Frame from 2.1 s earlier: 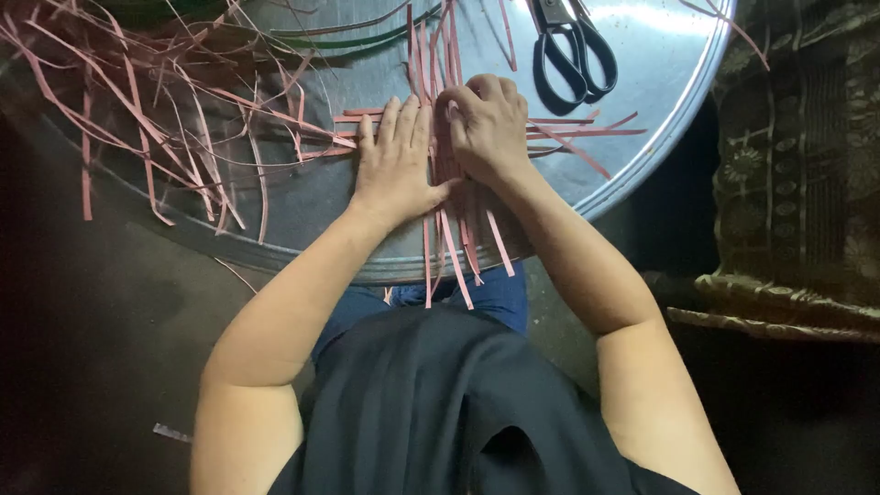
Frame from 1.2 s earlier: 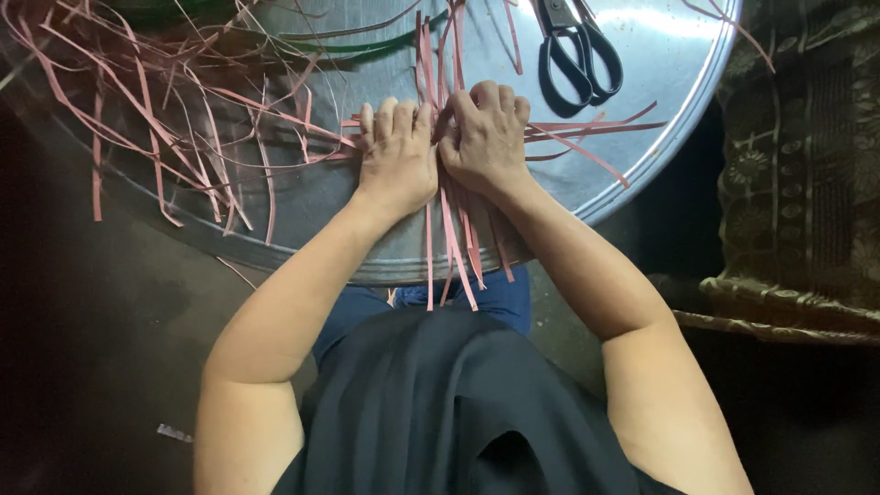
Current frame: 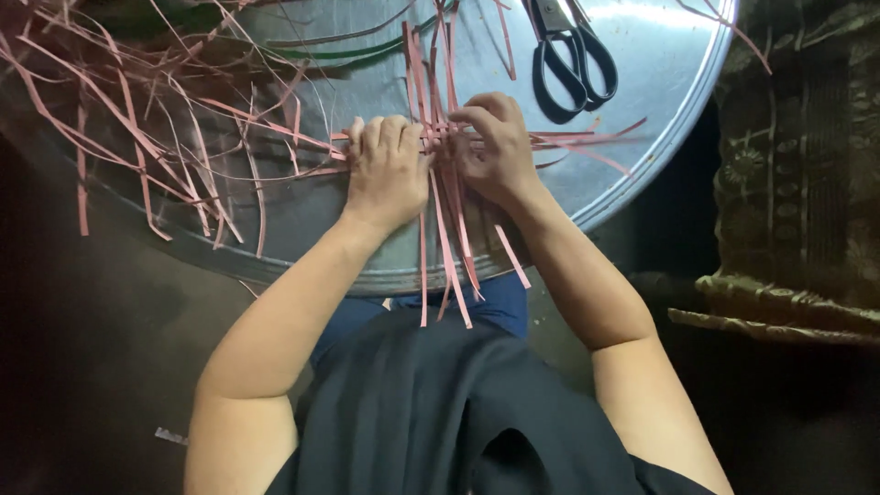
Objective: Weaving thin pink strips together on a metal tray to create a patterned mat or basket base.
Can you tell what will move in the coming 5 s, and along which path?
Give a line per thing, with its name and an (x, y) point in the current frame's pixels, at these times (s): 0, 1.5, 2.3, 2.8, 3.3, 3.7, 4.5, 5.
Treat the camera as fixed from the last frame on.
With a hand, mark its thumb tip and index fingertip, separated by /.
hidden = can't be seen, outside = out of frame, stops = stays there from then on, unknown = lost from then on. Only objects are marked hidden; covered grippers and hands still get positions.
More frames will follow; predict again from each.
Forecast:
left hand: (432, 159)/(418, 132) (399, 158)/(412, 159) (428, 157)/(423, 152) (417, 146)/(413, 158) (433, 149)/(421, 143) (428, 157)/(410, 135) (435, 163)/(414, 139) (440, 164)/(418, 150)
right hand: (454, 130)/(450, 119) (464, 157)/(452, 147) (460, 158)/(458, 146) (458, 155)/(456, 143) (459, 147)/(456, 136) (452, 146)/(445, 137) (451, 153)/(446, 142) (454, 158)/(444, 145)

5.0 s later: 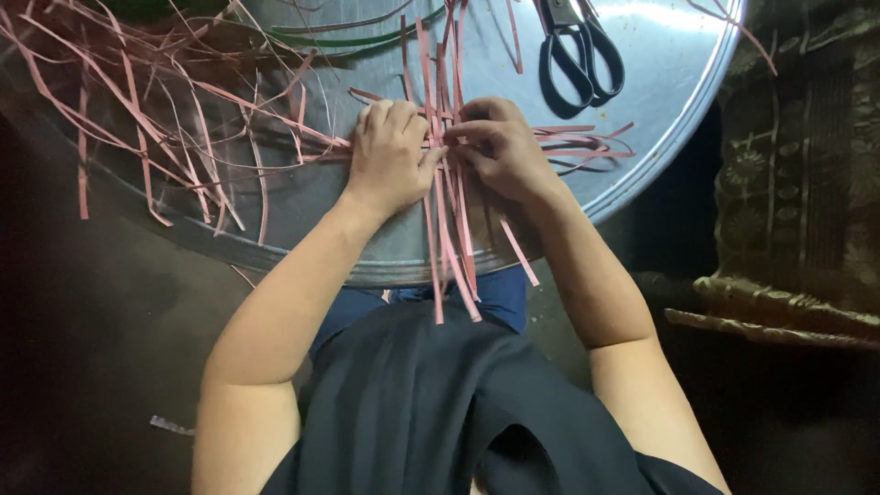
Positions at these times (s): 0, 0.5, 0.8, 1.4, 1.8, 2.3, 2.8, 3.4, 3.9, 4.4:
left hand: (442, 156)/(420, 141) (429, 167)/(425, 141) (426, 164)/(427, 141) (430, 158)/(429, 153) (427, 155)/(422, 158) (424, 158)/(424, 157) (432, 169)/(432, 157) (428, 163)/(431, 157) (410, 181)/(410, 134) (421, 183)/(414, 130)
right hand: (456, 151)/(446, 137) (467, 154)/(456, 132) (470, 163)/(458, 135) (468, 155)/(459, 140) (469, 156)/(457, 142) (463, 151)/(457, 141) (466, 174)/(457, 139) (462, 163)/(454, 145) stops

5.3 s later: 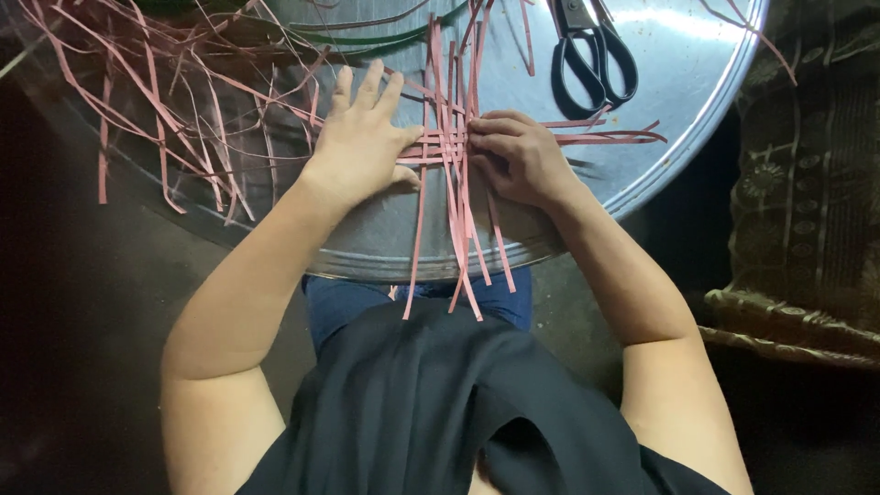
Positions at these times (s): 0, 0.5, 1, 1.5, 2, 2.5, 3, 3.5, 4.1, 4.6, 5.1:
left hand: (421, 186)/(421, 132) (432, 184)/(430, 123) (439, 182)/(438, 125) (442, 179)/(440, 121) (441, 154)/(429, 122) (461, 127)/(449, 84) (453, 139)/(453, 102) (452, 142)/(448, 105) (433, 140)/(438, 112) (440, 146)/(439, 131) (443, 142)/(435, 145)
right hand: (469, 160)/(467, 139) (470, 157)/(466, 139) (471, 154)/(468, 139) (469, 157)/(467, 139) (469, 159)/(468, 138) (469, 159)/(468, 140) (471, 155)/(483, 118) (470, 157)/(463, 119) (462, 134)/(463, 119) (458, 144)/(465, 127) (484, 137)/(484, 122)

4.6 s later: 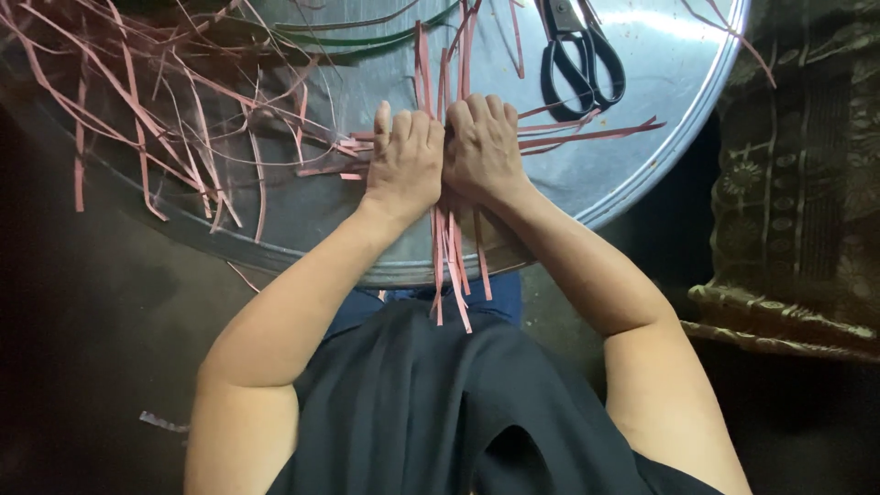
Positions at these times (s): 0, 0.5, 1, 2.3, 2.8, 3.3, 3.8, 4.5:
left hand: (432, 149)/(431, 133) (435, 144)/(426, 148) (433, 170)/(434, 144) (435, 183)/(434, 155) (431, 149)/(430, 148) (441, 159)/(441, 133) (442, 158)/(439, 132) (442, 158)/(442, 140)
right hand: (450, 147)/(457, 130) (477, 139)/(476, 125) (456, 170)/(462, 133) (465, 167)/(472, 121) (432, 177)/(464, 127) (441, 173)/(462, 133) (439, 170)/(458, 129) (436, 206)/(453, 143)

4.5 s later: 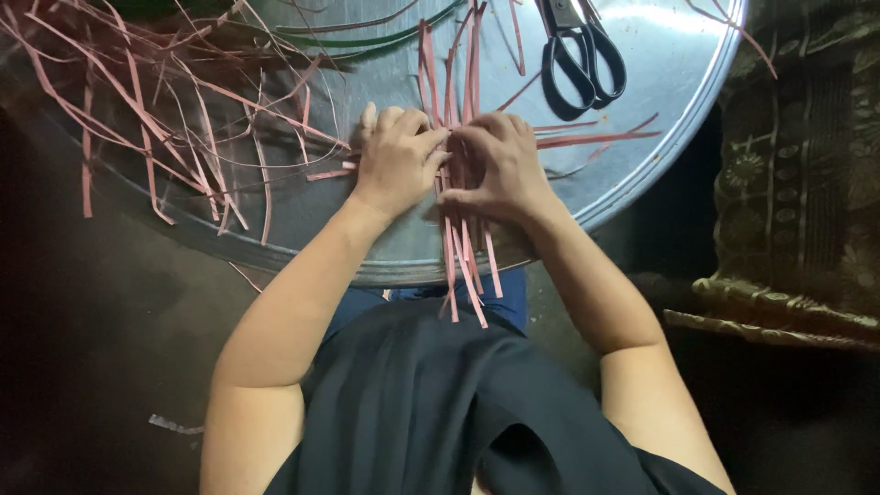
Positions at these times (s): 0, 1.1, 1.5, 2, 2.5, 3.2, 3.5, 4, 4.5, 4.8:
left hand: (444, 156)/(443, 138) (445, 156)/(446, 141) (453, 169)/(450, 137) (443, 183)/(451, 165) (446, 170)/(449, 168) (450, 165)/(452, 160) (449, 170)/(451, 161) (443, 169)/(451, 161) stops
right hand: (438, 204)/(454, 141) (495, 189)/(474, 176) (485, 179)/(473, 172) (490, 178)/(477, 174) (485, 172)/(476, 168) (484, 161)/(485, 147) (483, 164)/(486, 149) (476, 167)/(485, 149) (486, 180)/(472, 162) (483, 178)/(471, 161)

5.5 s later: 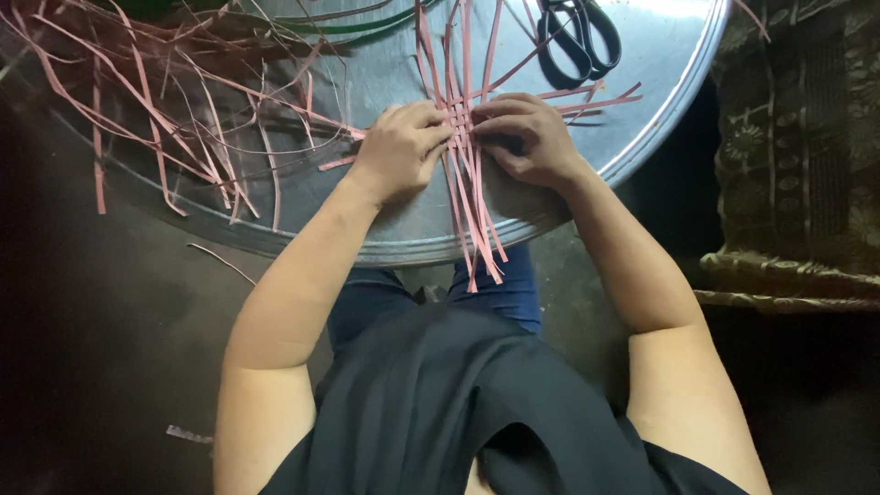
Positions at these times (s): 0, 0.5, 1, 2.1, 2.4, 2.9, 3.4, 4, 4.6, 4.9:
right hand: (484, 149)/(472, 133) (485, 139)/(472, 132) (477, 136)/(471, 132) (483, 132)/(455, 117) (489, 126)/(454, 115) (487, 139)/(456, 122) (487, 137)/(461, 130) (491, 141)/(464, 133) (496, 133)/(471, 119) (483, 118)/(461, 113)

